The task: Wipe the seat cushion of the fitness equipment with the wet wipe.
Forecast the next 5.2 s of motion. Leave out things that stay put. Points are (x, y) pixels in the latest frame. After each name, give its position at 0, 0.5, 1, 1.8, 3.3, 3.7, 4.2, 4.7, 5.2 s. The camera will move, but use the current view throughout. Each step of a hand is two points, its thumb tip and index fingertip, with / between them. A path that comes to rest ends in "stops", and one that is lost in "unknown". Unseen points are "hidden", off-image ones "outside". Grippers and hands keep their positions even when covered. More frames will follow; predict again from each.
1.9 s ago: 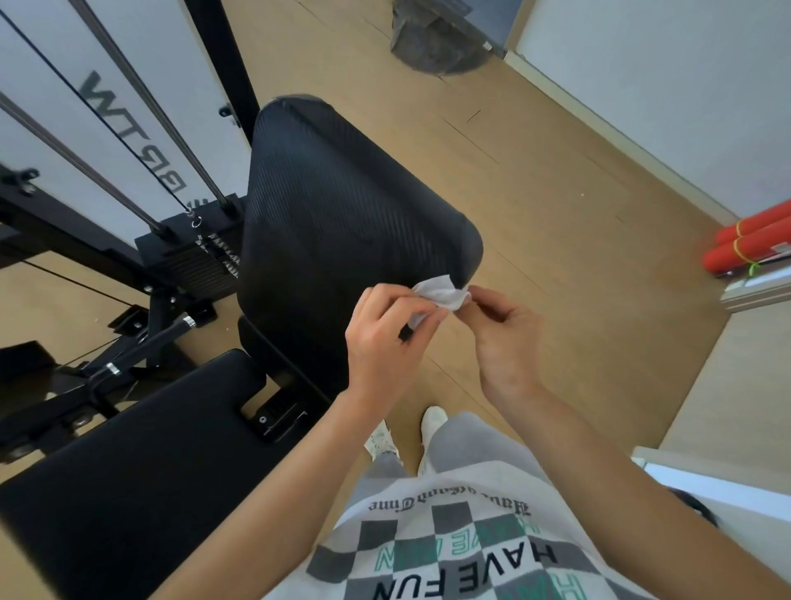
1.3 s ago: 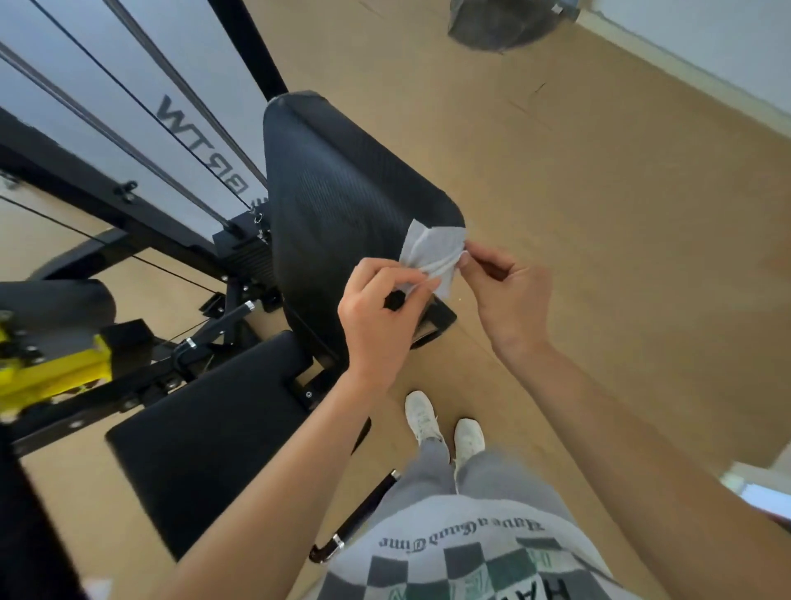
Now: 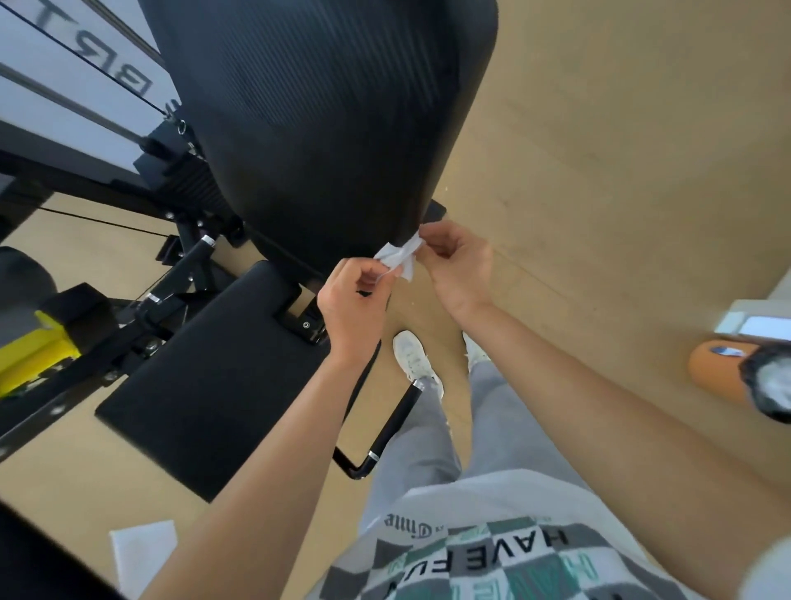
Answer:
white wet wipe: (399, 256) (380, 306) (380, 321) (374, 310) (365, 180) (218, 33) (268, 74) (313, 138) (255, 92)
left hand: (391, 273)/(385, 275) (371, 308)/(367, 314) (373, 327)/(368, 330) (360, 308)/(360, 306) (394, 206)/(358, 149) (265, 60)/outside (317, 115)/(268, 34) (353, 164)/(291, 110) (301, 113)/(236, 58)
right hand: (422, 248)/(419, 234) (397, 299)/(392, 292) (391, 318)/(390, 312) (385, 307)/(391, 298) (416, 123)/(446, 84) (413, 123)/(448, 74) (414, 122)/(441, 68) (410, 126)/(445, 79) (413, 128)/(443, 76)

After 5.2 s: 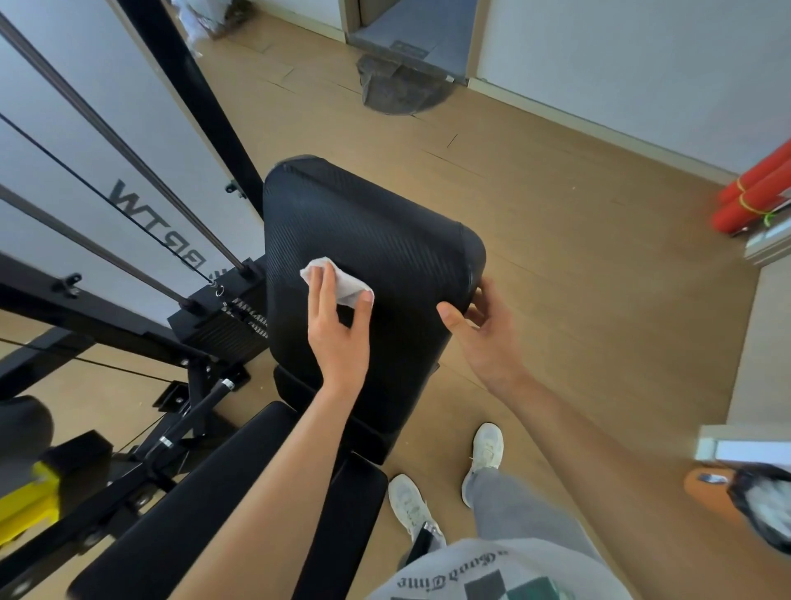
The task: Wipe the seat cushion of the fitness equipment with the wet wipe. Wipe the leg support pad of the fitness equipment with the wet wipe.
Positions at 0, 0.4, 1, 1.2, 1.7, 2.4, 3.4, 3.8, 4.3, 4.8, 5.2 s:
white wet wipe: (336, 282) (360, 359) (315, 311) (338, 364) (304, 326) (310, 354) (352, 308) (307, 301) (370, 349) (352, 445) (335, 507)
left hand: (365, 294)/(326, 264) (385, 367)/(348, 343) (338, 316)/(307, 297) (360, 367)/(329, 348) (325, 327)/(296, 313) (325, 350)/(299, 343) (379, 328)/(350, 295) (334, 308)/(297, 282) (377, 368)/(372, 340) (343, 429)/(350, 430) (319, 519)/(324, 522)
right hand: (441, 304)/(455, 275) (439, 302)/(455, 277) (424, 340)/(446, 312) (411, 358)/(435, 330) (408, 360)/(432, 330) (407, 361)/(428, 329) (408, 367)/(428, 334) (409, 368)/(430, 335) (410, 373)/(432, 337) (359, 462)/(370, 433) (341, 485)/(340, 489)

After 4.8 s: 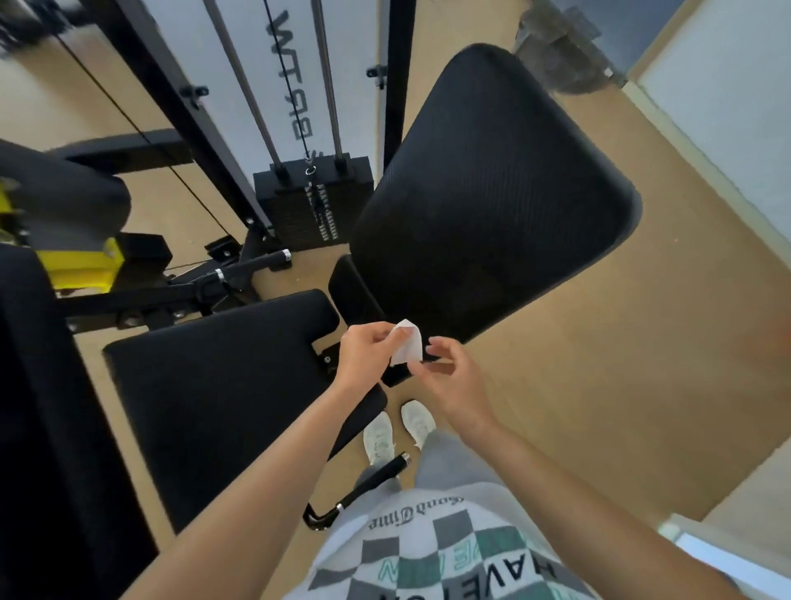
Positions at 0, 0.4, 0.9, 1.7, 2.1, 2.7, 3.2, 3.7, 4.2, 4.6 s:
white wet wipe: (405, 343) (363, 387) (327, 421) (320, 411) (349, 412) (363, 392) (348, 387) (316, 418) (319, 420) (294, 356)
left hand: (406, 325)/(408, 330) (347, 389)/(349, 394) (307, 429)/(310, 440) (268, 442)/(235, 433) (271, 442)/(235, 433) stops
right hand: (412, 357)/(427, 340) (375, 372)/(372, 376) (333, 391)/(328, 395) (321, 431)/(305, 411) (347, 441)/(339, 414) (358, 414)/(359, 388) (341, 409)/(339, 382) (316, 442)/(300, 419) (324, 447)/(306, 422) (290, 380)/(282, 354)

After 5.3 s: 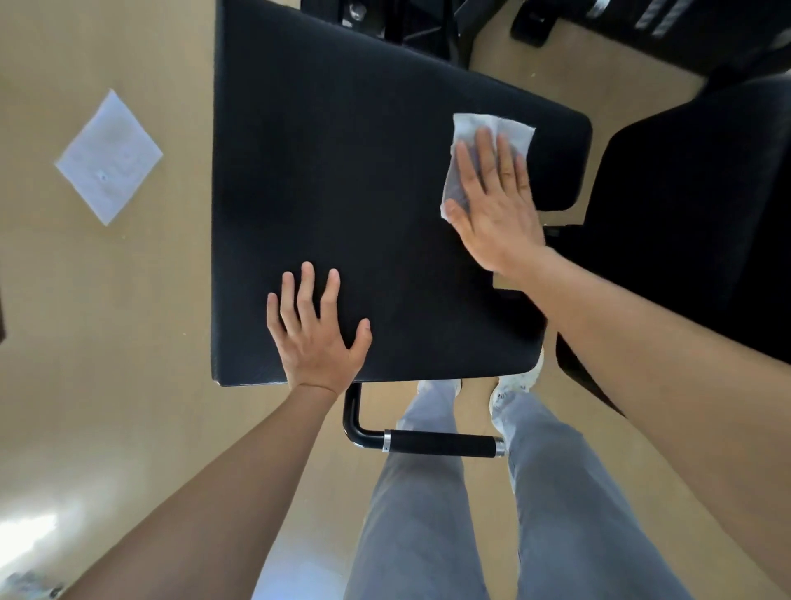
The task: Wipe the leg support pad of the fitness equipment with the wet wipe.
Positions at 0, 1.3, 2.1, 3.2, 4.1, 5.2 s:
white wet wipe: (486, 160) (467, 134) (441, 121) (439, 157) (396, 89) (376, 119)
left hand: (358, 317)/(324, 274) (384, 209)/(345, 162) (385, 211)/(345, 162) (383, 211)/(347, 163) (422, 122)/(413, 62) (411, 160)/(388, 94)
right hand: (452, 198)/(470, 143) (431, 173)/(450, 114) (423, 170)/(425, 106) (416, 202)/(417, 141) (503, 163)/(536, 111) (456, 179)/(489, 109)

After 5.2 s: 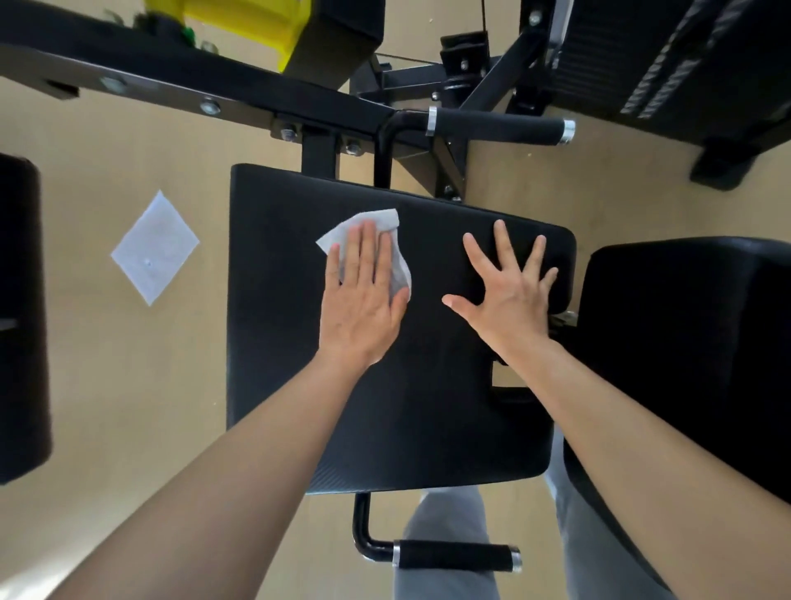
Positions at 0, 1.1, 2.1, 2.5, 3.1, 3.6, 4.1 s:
white wet wipe: (367, 254) (302, 251) (321, 290) (289, 344) (385, 376) (285, 339) (302, 392)
left hand: (402, 284)/(377, 232) (344, 258)/(298, 221) (361, 304)/(327, 264) (327, 349)/(285, 315) (418, 400)/(403, 352) (326, 336)/(280, 310) (341, 404)/(305, 366)
right hand: (447, 295)/(473, 232) (452, 294)/(480, 241) (457, 299)/(481, 245) (458, 300)/(480, 247) (445, 349)/(445, 289) (444, 375)/(446, 311) (445, 375)/(447, 310)

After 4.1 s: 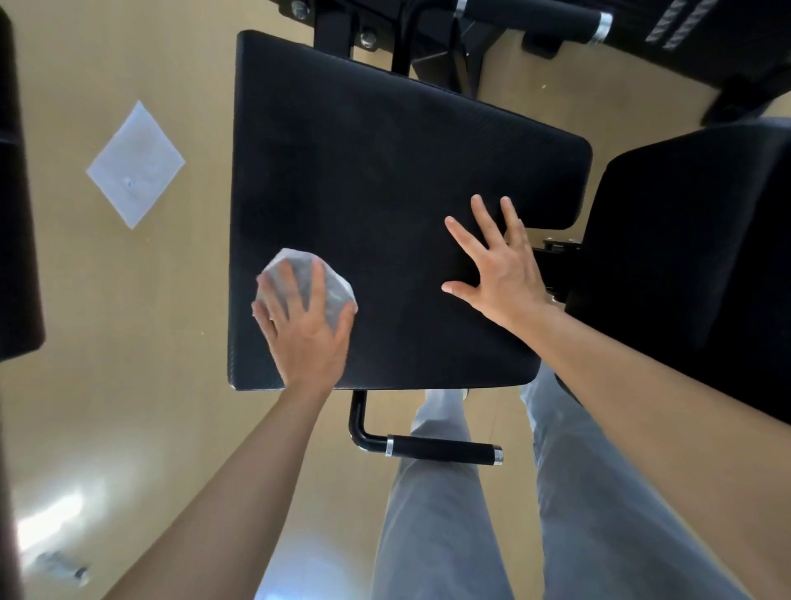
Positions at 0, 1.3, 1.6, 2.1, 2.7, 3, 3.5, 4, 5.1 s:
white wet wipe: (307, 291) (374, 340) (306, 343) (392, 356) (278, 346) (320, 345) (260, 283) (260, 208) (404, 94)
left hand: (344, 306)/(310, 266) (404, 360)/(384, 318) (340, 355)/(308, 320) (420, 379)/(406, 337) (306, 359)/(279, 325) (343, 362)/(330, 324) (287, 282)/(235, 261) (260, 198)/(217, 197) (421, 99)/(408, 85)
right hand: (448, 283)/(457, 215) (454, 287)/(461, 235) (448, 353)/(450, 309) (449, 353)/(452, 308) (447, 353)/(448, 313) (448, 362)/(451, 325) (415, 331)/(430, 286) (431, 262)/(457, 206) (425, 242)/(443, 179)

